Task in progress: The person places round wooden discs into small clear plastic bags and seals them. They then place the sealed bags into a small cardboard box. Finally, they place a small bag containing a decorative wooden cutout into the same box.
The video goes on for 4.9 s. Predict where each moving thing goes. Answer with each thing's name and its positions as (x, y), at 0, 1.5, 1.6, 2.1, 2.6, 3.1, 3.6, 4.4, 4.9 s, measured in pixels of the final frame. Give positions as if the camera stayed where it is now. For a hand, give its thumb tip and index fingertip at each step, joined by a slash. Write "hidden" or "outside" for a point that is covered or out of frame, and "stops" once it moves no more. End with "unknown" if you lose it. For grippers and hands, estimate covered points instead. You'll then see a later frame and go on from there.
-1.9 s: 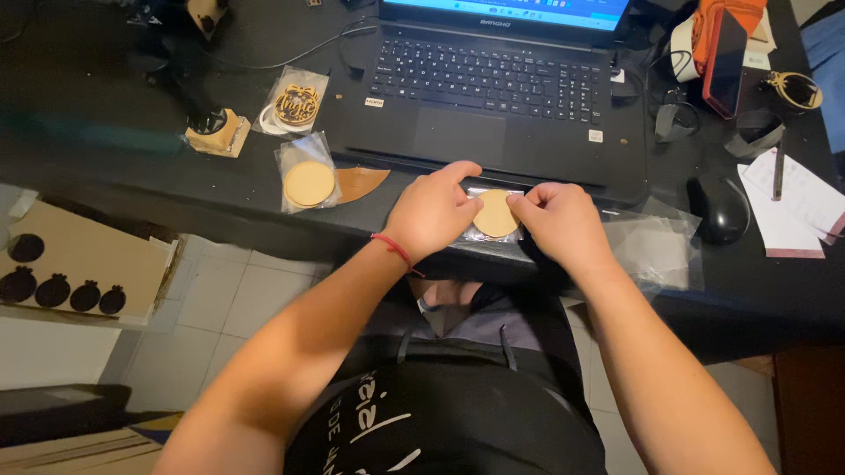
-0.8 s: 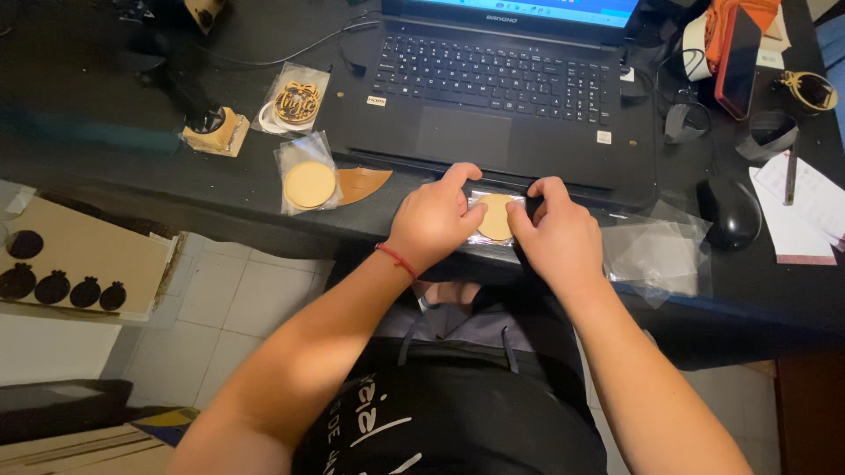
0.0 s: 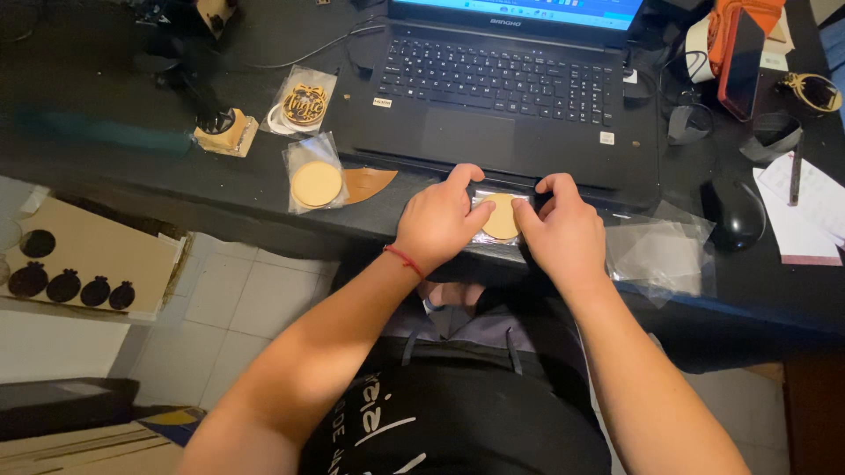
wooden disc in clear bag: (317, 182) (434, 257) (453, 264) (481, 268) (488, 270) (491, 277) (508, 277) (512, 271) (530, 195)
left hand: (490, 206)/(477, 182) (430, 257)/(417, 187) (445, 270)/(421, 188) (455, 267)/(465, 242) (463, 271)/(474, 255) (474, 280)/(480, 267) (488, 269)/(482, 268) (504, 256)/(493, 248) (497, 203)/(499, 204)
right hand: (517, 206)/(537, 197) (466, 251)/(485, 182) (488, 244)/(513, 180) (540, 251)/(588, 180) (508, 289)/(509, 250) (512, 285)/(507, 283) (530, 279)/(531, 263) (542, 261)/(543, 275) (560, 184)/(559, 211)

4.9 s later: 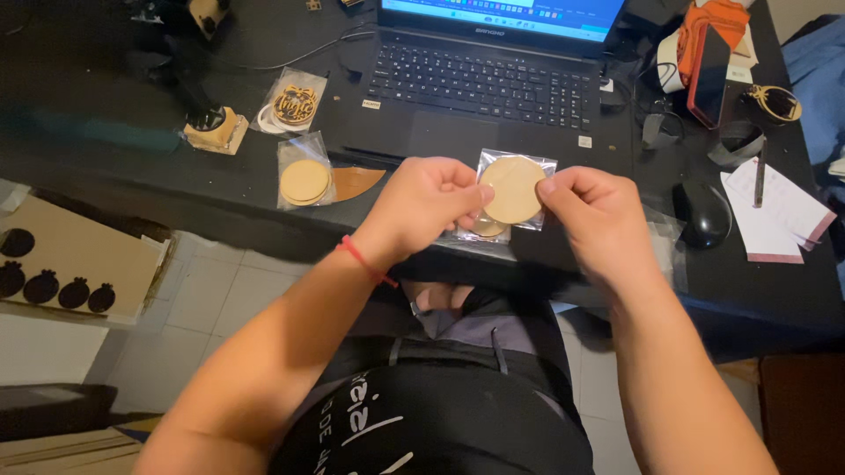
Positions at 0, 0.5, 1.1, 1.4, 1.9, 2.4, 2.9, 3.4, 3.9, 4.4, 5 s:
wooden disc in clear bag: (512, 190) (492, 213) (486, 212) stops
wooden disc in clear bag: (304, 179) (304, 179) (304, 179) (304, 179) (283, 180) (267, 174) (433, 255) (466, 265) (487, 267) (495, 264) (489, 288)
left hand: (481, 197)/(483, 199) (478, 210)/(464, 222) (473, 208)/(456, 224) (428, 192)/(415, 211) (264, 176)/(245, 150) (264, 174)/(258, 153) (430, 262)/(421, 251) (435, 254)/(439, 249) (460, 278)/(494, 276) (480, 272)/(487, 261) (477, 284)/(479, 289)
right hand: (540, 180)/(540, 206) (513, 209)/(515, 230) (502, 208)/(515, 232) (502, 205)/(520, 230) (523, 216)/(528, 240) (529, 216)/(529, 234) (457, 247)/(454, 238) (496, 241)/(485, 260) (532, 258)/(506, 271) (531, 288)/(598, 212) (511, 302)/(516, 300)

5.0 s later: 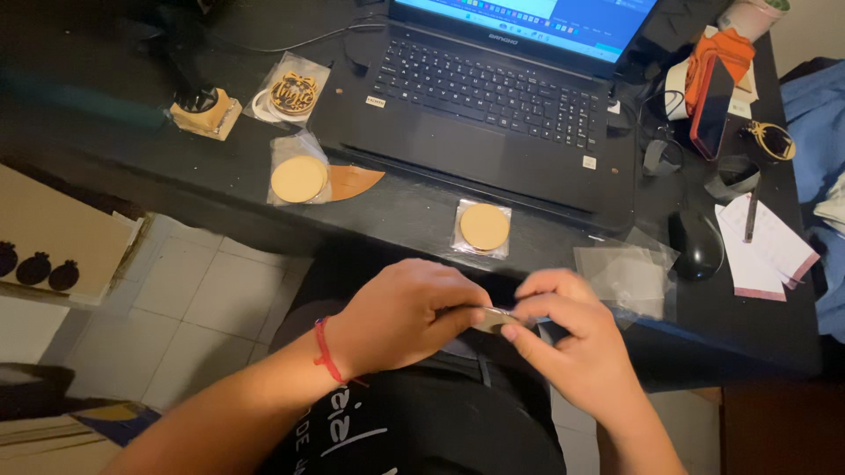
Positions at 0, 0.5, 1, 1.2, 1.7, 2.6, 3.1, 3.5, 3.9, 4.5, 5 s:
wooden disc in clear bag: (494, 318) (489, 227) stops
wooden disc in clear bag: (298, 178) (298, 178) (298, 178) (298, 178) (298, 178) (263, 172) (425, 267) (469, 269) (516, 256) (508, 249) (500, 256)
left hand: (480, 311)/(481, 316) (476, 211)/(480, 185) (479, 206)/(479, 181) (481, 205)/(477, 178) (472, 198)/(467, 173) (257, 173)/(244, 133) (420, 272)/(408, 257) (455, 279)/(444, 203) (497, 263)/(509, 239) (501, 256)/(487, 240) (486, 242)/(477, 240)
right hand: (509, 328)/(515, 326) (507, 223)/(515, 242) (504, 219)/(513, 241) (504, 218)/(509, 243) (510, 214)/(514, 231) (528, 224)/(523, 232) (465, 237)/(499, 173) (510, 244)/(529, 171) (550, 233)/(562, 174) (524, 260)/(530, 259) (528, 257)/(523, 282)

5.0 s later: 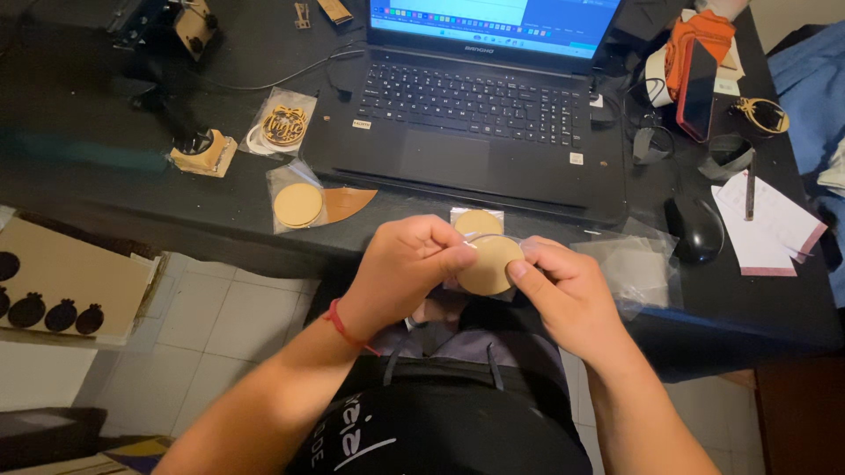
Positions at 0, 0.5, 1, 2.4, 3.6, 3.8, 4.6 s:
wooden disc in clear bag: (490, 264) (488, 276) (479, 231) stops
wooden disc in clear bag: (297, 205) (297, 205) (297, 205) (297, 205) (230, 219) (225, 216) (417, 292)
left hand: (473, 252)/(466, 250) (477, 264)/(461, 272) (460, 220)/(451, 226) (452, 207)/(437, 228) (250, 226)/(192, 188) (235, 226)/(179, 179) (419, 312)/(385, 236)
right hand: (517, 262)/(515, 287) (502, 293)/(509, 251) (495, 244)/(510, 203) (505, 238)/(502, 218) (515, 246)/(520, 223) (519, 246)/(524, 223) (438, 299)/(434, 264)

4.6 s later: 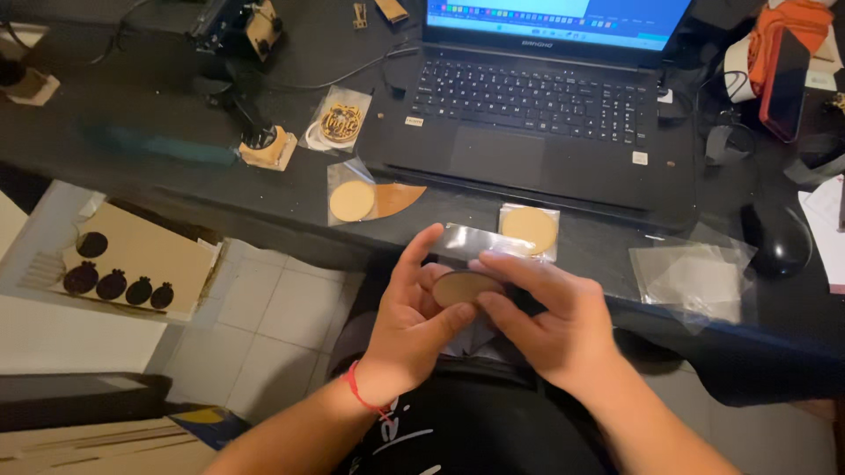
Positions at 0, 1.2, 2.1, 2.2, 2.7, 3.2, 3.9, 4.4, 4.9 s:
wooden disc in clear bag: (467, 289) (539, 283) (531, 230) stops
wooden disc in clear bag: (353, 201) (353, 201) (353, 201) (353, 201) (350, 203) (336, 222) (510, 303) (509, 345) (531, 307)
left hand: (469, 309)/(436, 232) (525, 281)/(517, 296) (515, 214)/(488, 242) (512, 207)/(486, 240) (362, 213)/(326, 177) (339, 231)/(291, 160) (482, 302)/(504, 281) (490, 354)/(491, 343) (519, 308)/(520, 295)
right hand: (489, 298)/(487, 262) (556, 283)/(560, 303) (546, 232)/(561, 263) (547, 228)/(561, 263) (583, 285)/(600, 324) (531, 328)/(543, 344) (547, 281)/(591, 208) (524, 360)/(521, 345) (554, 310)/(558, 310)

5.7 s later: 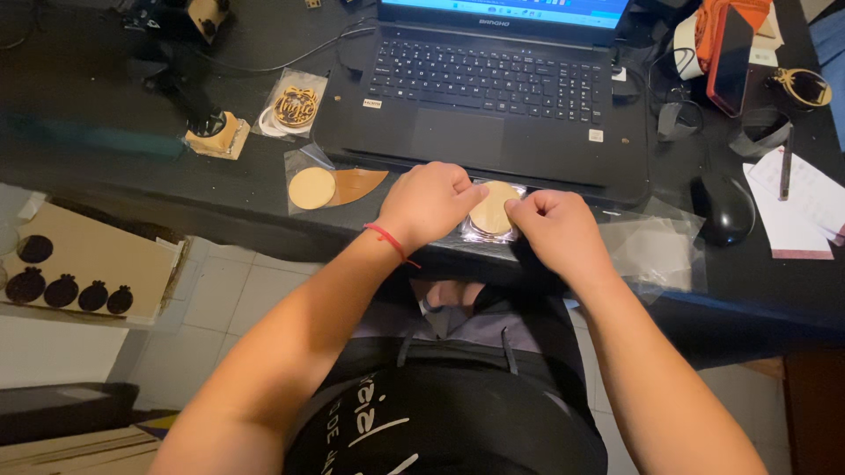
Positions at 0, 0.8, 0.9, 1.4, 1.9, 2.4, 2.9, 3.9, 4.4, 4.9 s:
wooden disc in clear bag: (312, 187) (306, 189) (304, 194) (286, 198) (292, 191) (337, 229) (439, 271) (490, 303) (495, 207) (493, 209)
left hand: (486, 191)/(470, 208) (315, 193)/(271, 167) (307, 198)/(261, 166) (303, 211)/(269, 189) (276, 172)/(274, 185) (311, 212)/(311, 213) (414, 238)/(410, 193) (478, 297)/(473, 296) (491, 187)/(473, 203) (481, 192)/(456, 213)
right hand: (511, 209)/(521, 232) (536, 215)/(554, 251) (540, 218)/(551, 254) (544, 225)/(551, 259) (546, 228)/(551, 257) (483, 266)/(485, 264) (467, 268)/(510, 186) (516, 297)/(516, 304) (513, 196)/(520, 218) (509, 199)/(518, 203)

